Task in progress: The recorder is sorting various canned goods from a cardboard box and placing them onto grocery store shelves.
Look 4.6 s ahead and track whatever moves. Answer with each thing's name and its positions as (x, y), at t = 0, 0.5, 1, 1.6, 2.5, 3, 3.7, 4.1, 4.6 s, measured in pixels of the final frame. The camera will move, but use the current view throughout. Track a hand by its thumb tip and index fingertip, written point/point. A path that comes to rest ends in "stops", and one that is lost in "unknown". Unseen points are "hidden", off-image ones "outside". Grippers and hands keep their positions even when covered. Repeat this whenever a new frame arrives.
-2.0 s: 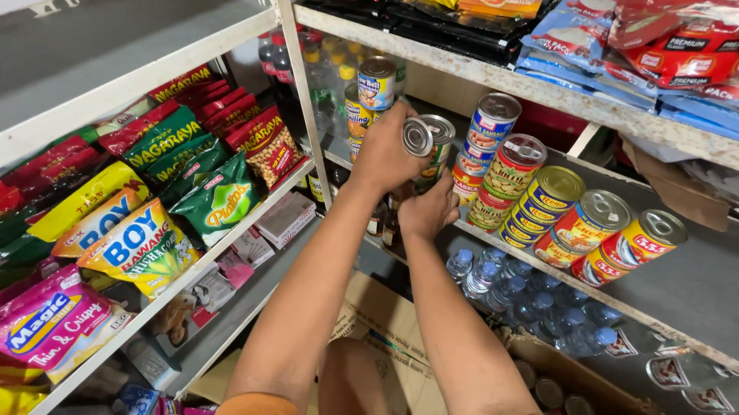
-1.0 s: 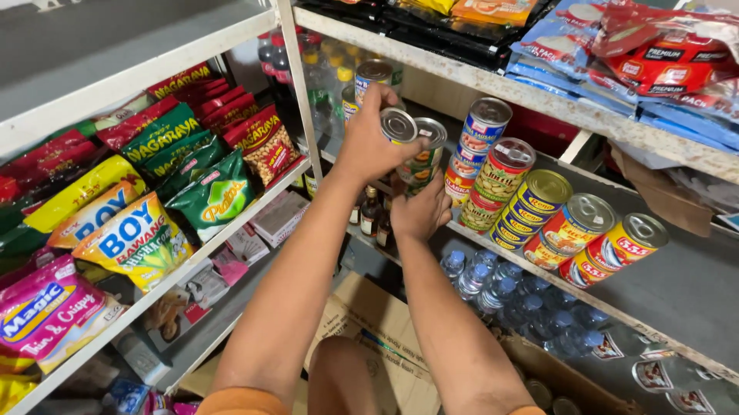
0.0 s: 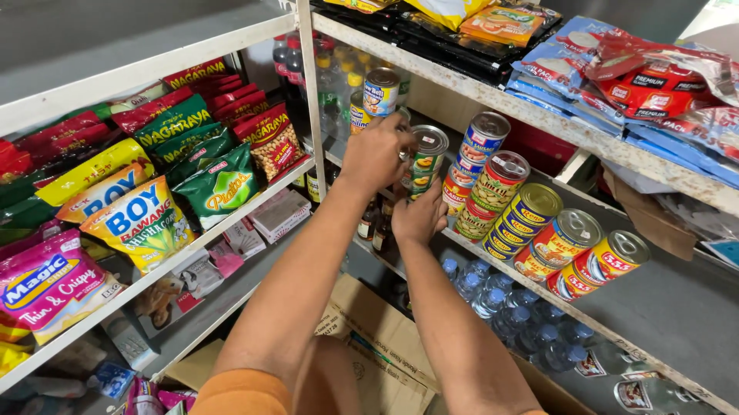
small light-blue Blue Bell can: (400, 138) hidden hidden hidden (409, 129) (428, 115) (424, 125) (424, 124) (428, 136)
left hand: (403, 162)/(413, 148) (407, 149)/(416, 148) (410, 144)/(407, 142) (405, 142)/(406, 136) (424, 147)/(410, 112) (451, 133)/(421, 81) (428, 135)/(418, 88) (433, 134)/(413, 84) (412, 204)/(400, 184)

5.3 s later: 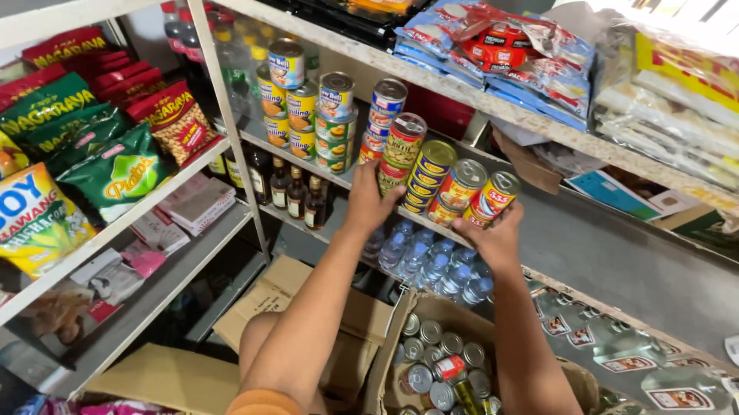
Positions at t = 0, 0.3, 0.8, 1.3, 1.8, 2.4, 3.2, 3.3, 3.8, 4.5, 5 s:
left hand: (404, 190)/(377, 158) (397, 190)/(374, 160) (376, 175)/(363, 157) (364, 165)/(356, 150) (364, 172)/(355, 148) (372, 165)/(366, 156) (362, 165)/(355, 152) (365, 165)/(358, 154) (366, 166)/(359, 149) (377, 153)/(357, 134) (375, 155)/(362, 139)
right hand: (460, 218)/(505, 193) (463, 226)/(483, 193) (568, 147)/(514, 147) (449, 105)/(439, 101) (407, 53)/(411, 50) (436, 127)/(437, 124) (398, 75)/(398, 76) (396, 77)/(396, 79) (392, 80)/(386, 83) (377, 99)/(381, 109) (383, 94)/(394, 97)

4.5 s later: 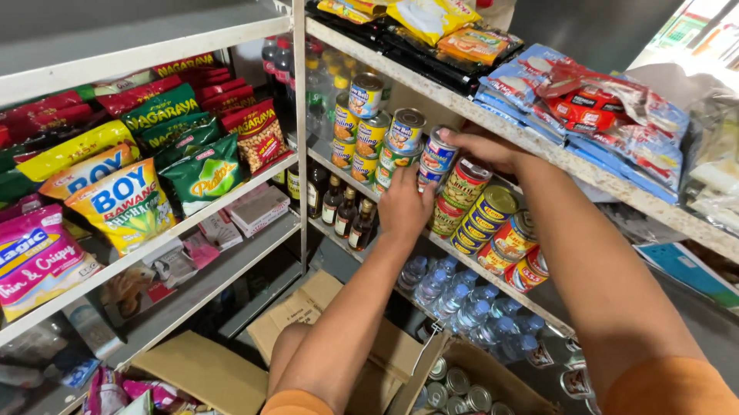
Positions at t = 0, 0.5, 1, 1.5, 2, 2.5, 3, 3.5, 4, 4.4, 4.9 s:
stack of blue and red cans: (434, 163) (439, 165) (437, 140) hidden hidden hidden hidden hidden hidden hidden hidden
left hand: (433, 185)/(417, 165) (432, 187)/(420, 170) (456, 296)/(443, 280) outside outside outside outside outside outside outside outside
right hand: (443, 133)/(444, 143) (449, 129)/(458, 133) (475, 337)/(475, 332) outside outside outside outside outside outside outside outside

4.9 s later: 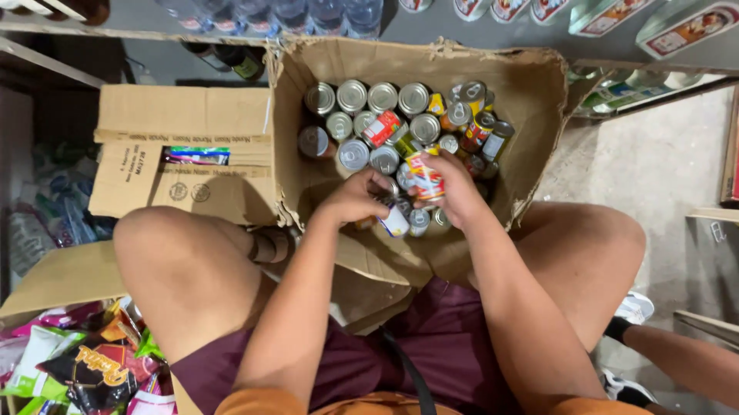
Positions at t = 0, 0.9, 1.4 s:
yellow and red 555 can: (425, 179) (211, 224) (343, 171)
blue and white can: (393, 217) (363, 166) (350, 2)
left hand: (385, 213)/(388, 187) (384, 182)/(369, 164) (354, 21)/outside
right hand: (427, 156)/(418, 158) (386, 190)/(387, 158) (404, 159)/(404, 132)

